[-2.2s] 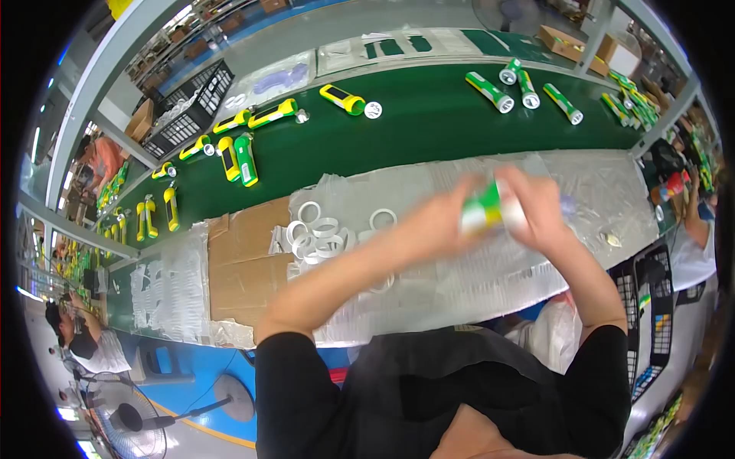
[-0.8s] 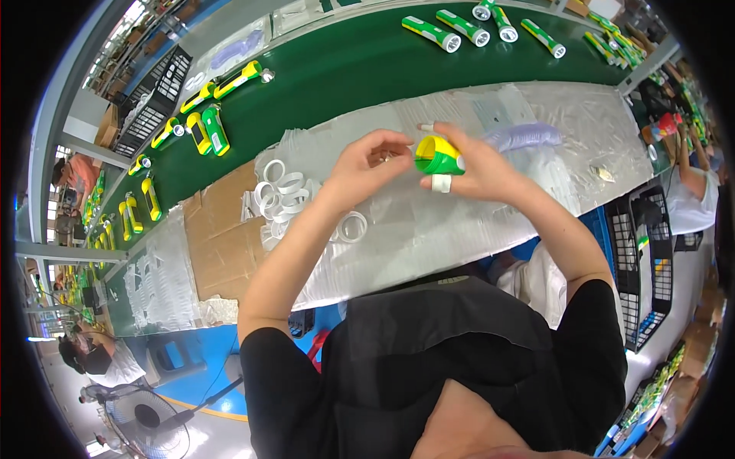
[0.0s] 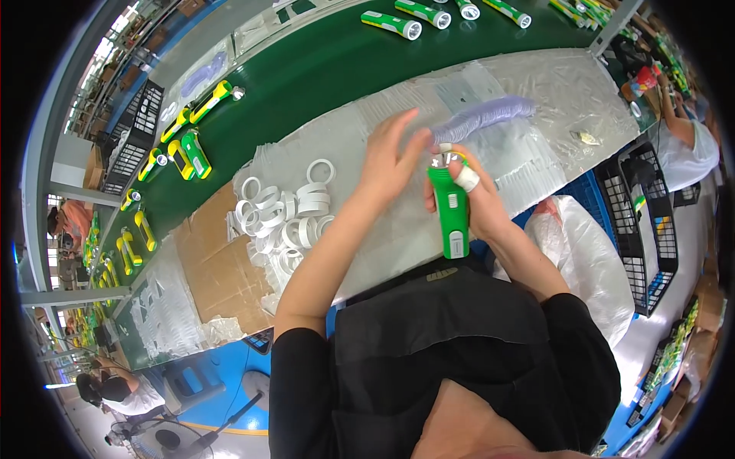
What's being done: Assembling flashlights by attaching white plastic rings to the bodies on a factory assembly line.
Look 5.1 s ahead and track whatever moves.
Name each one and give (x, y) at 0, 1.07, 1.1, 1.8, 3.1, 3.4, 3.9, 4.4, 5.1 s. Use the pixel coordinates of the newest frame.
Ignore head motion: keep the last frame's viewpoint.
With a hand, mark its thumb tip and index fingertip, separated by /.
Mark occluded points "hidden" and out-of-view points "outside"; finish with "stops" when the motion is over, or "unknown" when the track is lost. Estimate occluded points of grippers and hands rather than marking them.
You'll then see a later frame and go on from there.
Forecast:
green and yellow flashlight: (451, 207) (411, 231) (409, 230) (380, 175) (378, 184) (377, 189) (378, 189) (372, 189) (344, 42)
white plastic ring: hidden hidden hidden (320, 135) (378, 144) (378, 148) (382, 142) (389, 139) (380, 33)
left hand: (428, 144)/(424, 119) (382, 192)/(397, 168) (382, 189)/(397, 165) (335, 162)/(328, 142) (393, 181)/(380, 153) (393, 178)/(378, 149) (396, 170)/(379, 144) (400, 178)/(368, 124) (279, 78)/(263, 56)
right hand: (452, 161)/(429, 154) (393, 184)/(376, 176) (391, 181)/(375, 173) (359, 158)/(350, 136) (407, 153)/(386, 132) (399, 162)/(398, 134) (385, 152)/(390, 120) (390, 153)/(395, 122) (377, 33)/(378, 26)

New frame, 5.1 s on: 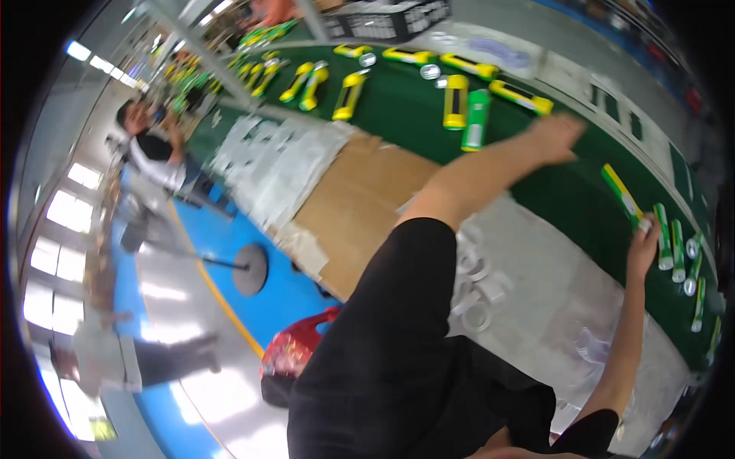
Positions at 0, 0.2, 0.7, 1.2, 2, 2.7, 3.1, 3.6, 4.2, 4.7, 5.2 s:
green and yellow flashlight: (624, 196) (626, 192) (636, 207) stops
green and yellow flashlight: (520, 96) (508, 94) (604, 202) (524, 400) (545, 407) (512, 405) (526, 341) (546, 313) (549, 330) (538, 330) (537, 310)
white plastic ring: hidden hidden hidden hidden hidden hidden hidden (498, 192) (563, 292) (588, 312) (583, 285)
left hand: (574, 163)/(583, 132) (519, 107)/(538, 89) (589, 217)/(600, 173) (578, 303)/(580, 329) (558, 320)/(576, 299) (515, 359)/(543, 350) (519, 264)/(529, 235) (490, 207)/(491, 188) (542, 305)/(561, 285) (568, 333)/(579, 307) (565, 313)/(577, 293)
right hand: (643, 223)/(648, 216) (634, 225)/(645, 215) (593, 217)/(594, 209) (528, 370)/(529, 334) (574, 374)/(569, 347) (523, 363)/(519, 336) (543, 317)/(543, 277) (552, 283)/(558, 257) (557, 305)/(575, 262) (588, 327)/(599, 292) (568, 291)/(600, 289)

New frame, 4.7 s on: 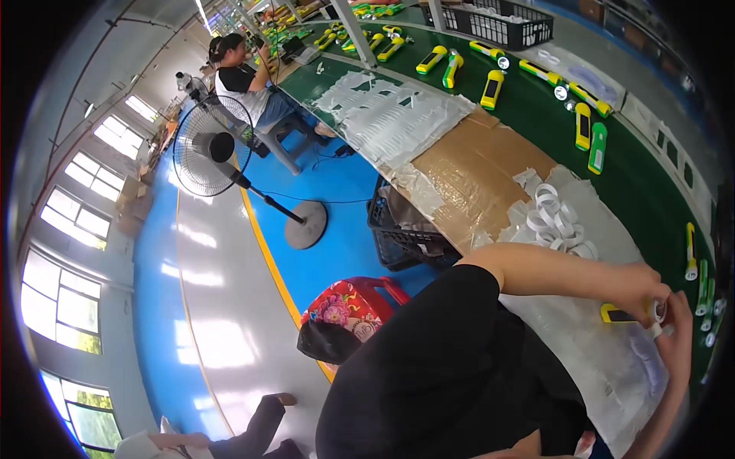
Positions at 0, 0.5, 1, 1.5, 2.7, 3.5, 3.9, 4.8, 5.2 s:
green and yellow flashlight: (628, 313) (629, 295) (635, 304) (630, 301) (678, 226) (686, 244) stops
green and yellow flashlight: (597, 148) (597, 148) (597, 148) (597, 148) (610, 148) (616, 334) (616, 346) (627, 342) (613, 327)
white plastic ring: (658, 311) (661, 285) (658, 296) (656, 288) (679, 243) (687, 264) stops
left hand: (642, 326)/(654, 304) (643, 308)/(655, 291) (642, 312)/(656, 296) (642, 305)/(656, 290) (606, 182)/(607, 168) (640, 279)/(637, 302) (623, 327)/(629, 333) (616, 313)/(635, 312) (607, 307)/(623, 308)
right hand: (657, 324)/(669, 293) (649, 288)/(667, 295) (651, 302)/(665, 296) (651, 292)/(667, 292) (676, 239)/(684, 239) (624, 323)/(601, 298) (616, 320)/(614, 304) (629, 327)/(624, 306) (614, 307)/(605, 289)

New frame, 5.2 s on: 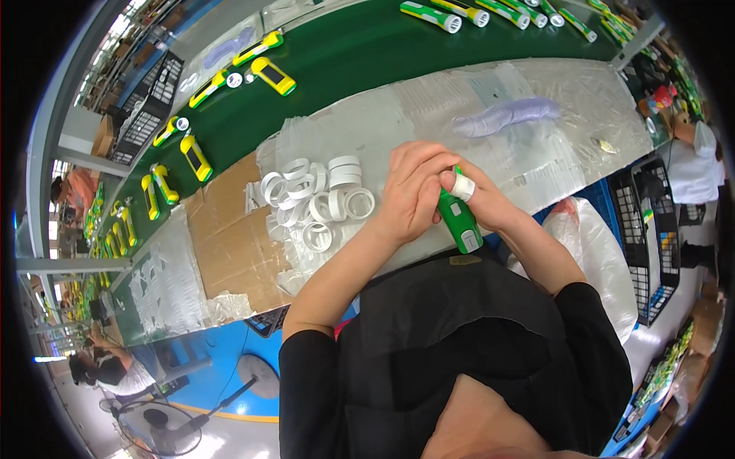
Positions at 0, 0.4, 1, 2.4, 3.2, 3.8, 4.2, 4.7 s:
green and yellow flashlight: (459, 216) (448, 152) (446, 140) (429, 147) (426, 159) (429, 153) (421, 179) (389, 20)
white plastic ring: hidden hidden (384, 98) (433, 110) (430, 126) (441, 113) (454, 128) (415, 21)
left hand: (439, 181)/(453, 157) (354, 150)/(340, 141) (369, 114)/(374, 110) (434, 149)/(431, 115) (432, 154)/(428, 127) (439, 139)/(438, 108) (456, 182)/(453, 146) (315, 37)/(300, 15)
right hand: (444, 175)/(419, 168) (441, 118)/(419, 106) (409, 125)/(410, 106) (451, 133)/(440, 98) (436, 143)/(438, 114) (440, 127)/(454, 102) (444, 136)/(438, 108) (408, 23)/(416, 12)

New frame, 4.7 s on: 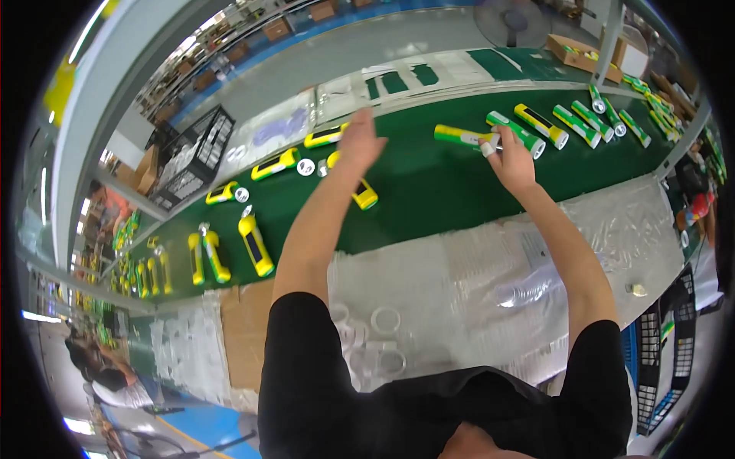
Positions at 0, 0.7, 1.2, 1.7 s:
green and yellow flashlight: (326, 135) (452, 174) (486, 353) (466, 416)
white plastic ring: (491, 142) (492, 157) (492, 173) (492, 173)
left hand: (384, 139)/(369, 108) (455, 162)/(433, 147) (456, 287)/(455, 261) (479, 397)/(501, 359)
right hand: (485, 146)/(494, 132) (455, 180)/(466, 144) (464, 329)/(482, 291) (457, 390)/(451, 353)

